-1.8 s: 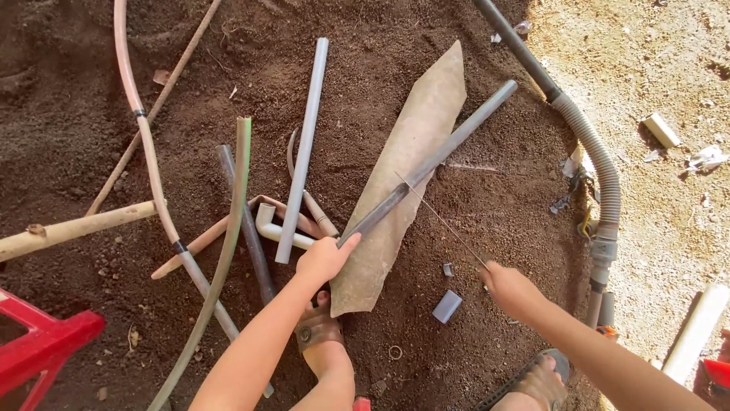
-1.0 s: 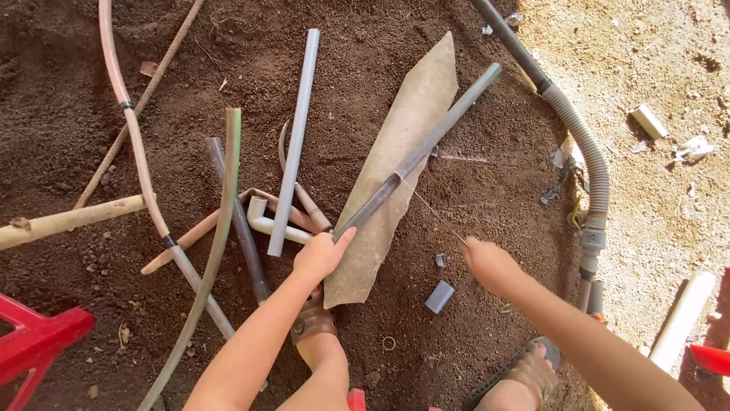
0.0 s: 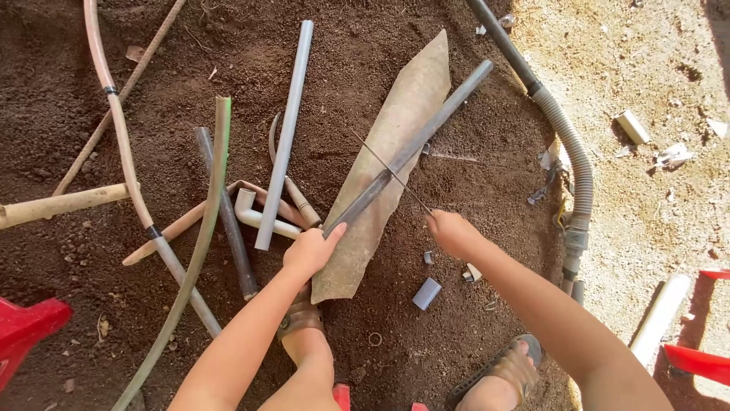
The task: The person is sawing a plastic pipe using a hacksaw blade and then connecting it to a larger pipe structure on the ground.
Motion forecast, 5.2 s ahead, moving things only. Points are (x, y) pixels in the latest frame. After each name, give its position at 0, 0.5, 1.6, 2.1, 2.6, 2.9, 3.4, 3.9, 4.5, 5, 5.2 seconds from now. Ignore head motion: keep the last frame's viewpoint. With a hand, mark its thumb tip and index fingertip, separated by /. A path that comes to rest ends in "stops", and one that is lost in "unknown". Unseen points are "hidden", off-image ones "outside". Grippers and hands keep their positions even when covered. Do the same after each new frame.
hacksaw blade: (396, 177) (420, 199) (416, 197) (400, 178) (415, 198) (398, 182) (411, 191) (441, 225) (423, 209) (395, 180) (408, 197)
right hand: (427, 220)/(433, 234) (456, 244)/(461, 256) (451, 240)/(451, 253) (433, 219)/(439, 234) (452, 249)/(455, 262) (426, 228)/(427, 239) (441, 233)/(446, 249) (479, 270)/(481, 280) (465, 267)/(464, 267) (425, 219)/(430, 234) (439, 249)/(444, 261)

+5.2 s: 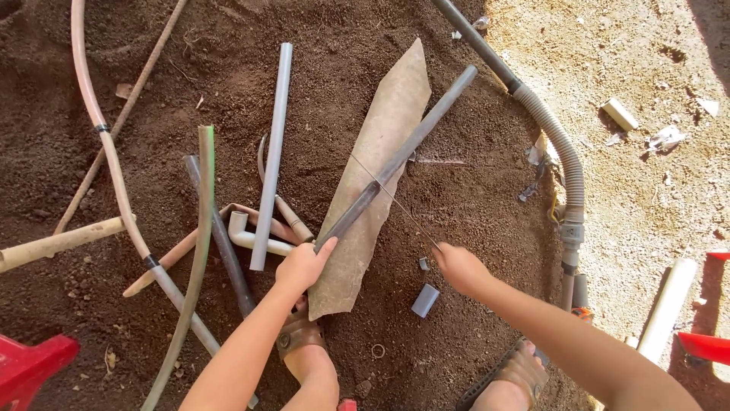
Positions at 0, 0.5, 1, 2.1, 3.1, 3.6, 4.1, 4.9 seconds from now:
hacksaw blade: (399, 204) (384, 188) (418, 220) (399, 202) (420, 206) (423, 215) (416, 204) (403, 192)
right hand: (435, 252)/(442, 264) (417, 226)/(423, 241) (460, 266)/(464, 278) (436, 244)/(442, 255) (457, 245)/(468, 252) (457, 252)/(467, 257) (435, 229)/(450, 242) (436, 228)/(446, 242)

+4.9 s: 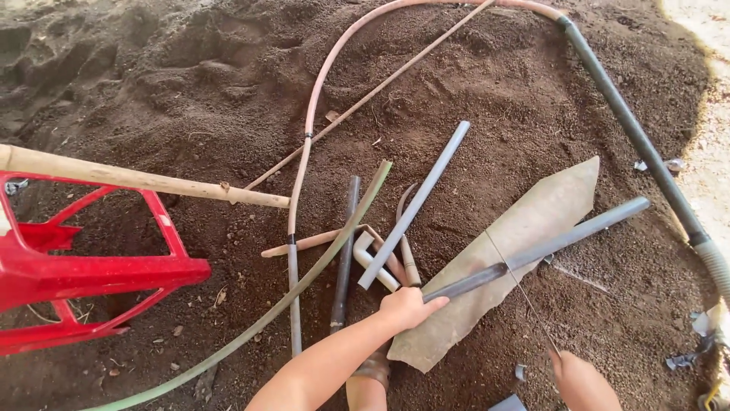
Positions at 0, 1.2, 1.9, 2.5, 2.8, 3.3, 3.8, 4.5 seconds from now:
hacksaw blade: (526, 299) (535, 312) (540, 325) (541, 335) (519, 293) (544, 335) (528, 314) (522, 300)
right hand: (550, 355)/(556, 377) (558, 370)/(559, 393) (566, 387)/(568, 406) (567, 403)/outside (541, 348)/(543, 366) (576, 403)/(574, 396) (556, 380)/(554, 395) (549, 363)/(542, 379)

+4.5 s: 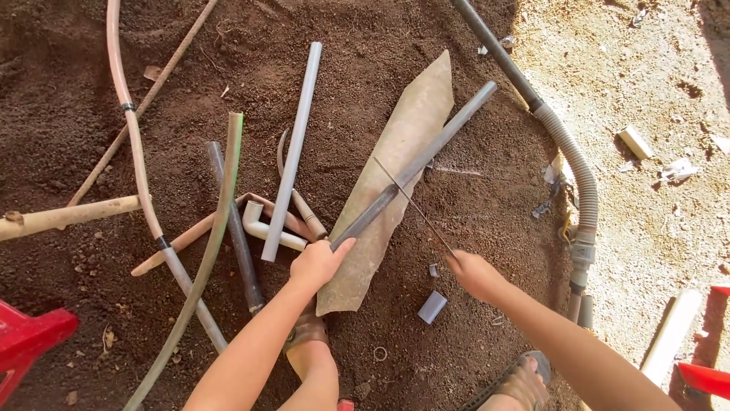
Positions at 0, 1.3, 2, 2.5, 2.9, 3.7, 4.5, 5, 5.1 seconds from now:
long dark gray notched pipe: (382, 200) (383, 203) (378, 200) (382, 207) (382, 208) (380, 207) (383, 205) (370, 204) (362, 212)
hacksaw blade: (420, 212) (409, 199) (404, 196) (449, 247) (419, 213) (422, 218) (476, 256) (502, 256) (504, 254)
left hand: (352, 239)/(333, 263) (350, 240)/(332, 268) (348, 236)/(332, 266) (349, 241)/(332, 267) (350, 242)/(330, 267) (349, 242)/(331, 269) (350, 243)/(333, 268) (322, 247)/(304, 235) (319, 251)/(302, 236)
right hand: (453, 258)/(451, 273) (445, 248)/(450, 256) (440, 251)/(444, 250) (490, 301)/(496, 309) (457, 265)/(460, 270) (461, 268)/(463, 274) (514, 305)/(518, 310) (526, 310)/(531, 318) (528, 310)/(532, 318)

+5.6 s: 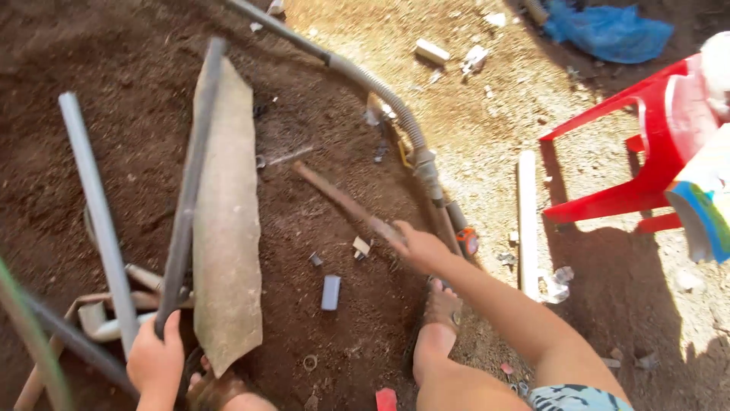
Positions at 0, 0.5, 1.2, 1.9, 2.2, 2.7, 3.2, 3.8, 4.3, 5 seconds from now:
long dark gray notched pipe: (185, 217) (152, 223) (164, 249) (158, 259) stops
green hose: (29, 331) (29, 331) (29, 331) outside outside outside (253, 383) (286, 376) (287, 371) (291, 367)
joined pipe assembly with corrugated hose and valve: (386, 94) (386, 94) (393, 89) (377, 92) (379, 92) (372, 88) (415, 51) outside outside (391, 11)
left hand: (174, 317)/(164, 323) (155, 323)/(144, 335) (164, 351)/(161, 361) (100, 376)/(88, 370) (80, 360)/(103, 371) (124, 323)/(168, 337) (291, 317)/(292, 342) (306, 342)/(301, 369) (303, 339)/(297, 367) (310, 344)/(302, 369)
right hand: (394, 243)/(398, 222) (441, 214)/(443, 212) (440, 225)/(441, 236) (409, 201)/(405, 216) (405, 205)/(404, 215) (401, 201)/(398, 213) (374, 122)/(372, 124) (346, 96)/(353, 101) (349, 113)/(353, 116) (337, 142)/(338, 138)

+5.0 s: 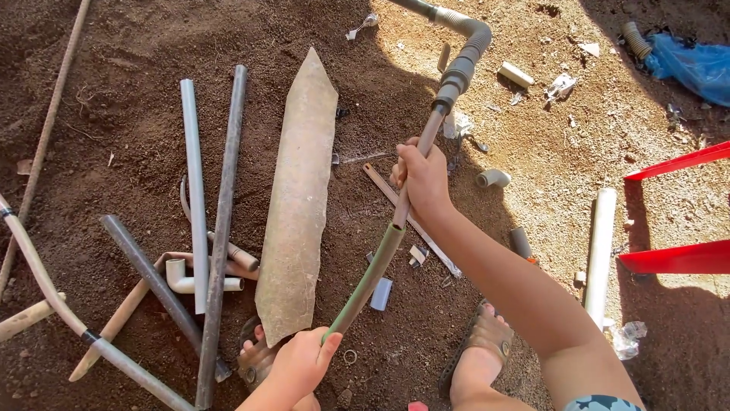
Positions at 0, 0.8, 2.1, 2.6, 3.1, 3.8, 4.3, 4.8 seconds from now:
green hose: (324, 341) (318, 350) (279, 335) (310, 327) (313, 312) (349, 318) (340, 323) (330, 337)
joined pipe assembly with corrugated hose and valve: (479, 32) (471, 25) (464, 79) (456, 96) (473, 74) (460, 73) (447, 83) (447, 88)
left hand: (337, 333)/(325, 355) (329, 344)/(318, 369) (274, 313)/(279, 345) (317, 301)/(317, 336) (324, 293)/(322, 309) (441, 253)/(418, 266) (437, 253)/(414, 261) (412, 222)/(414, 264)
right hand: (403, 149)/(404, 144) (396, 163)/(405, 153) (428, 197)/(431, 188) (443, 177)/(439, 186) (413, 230)/(416, 227) (416, 216)/(414, 221) (410, 234)/(407, 233) (412, 233)/(400, 222)

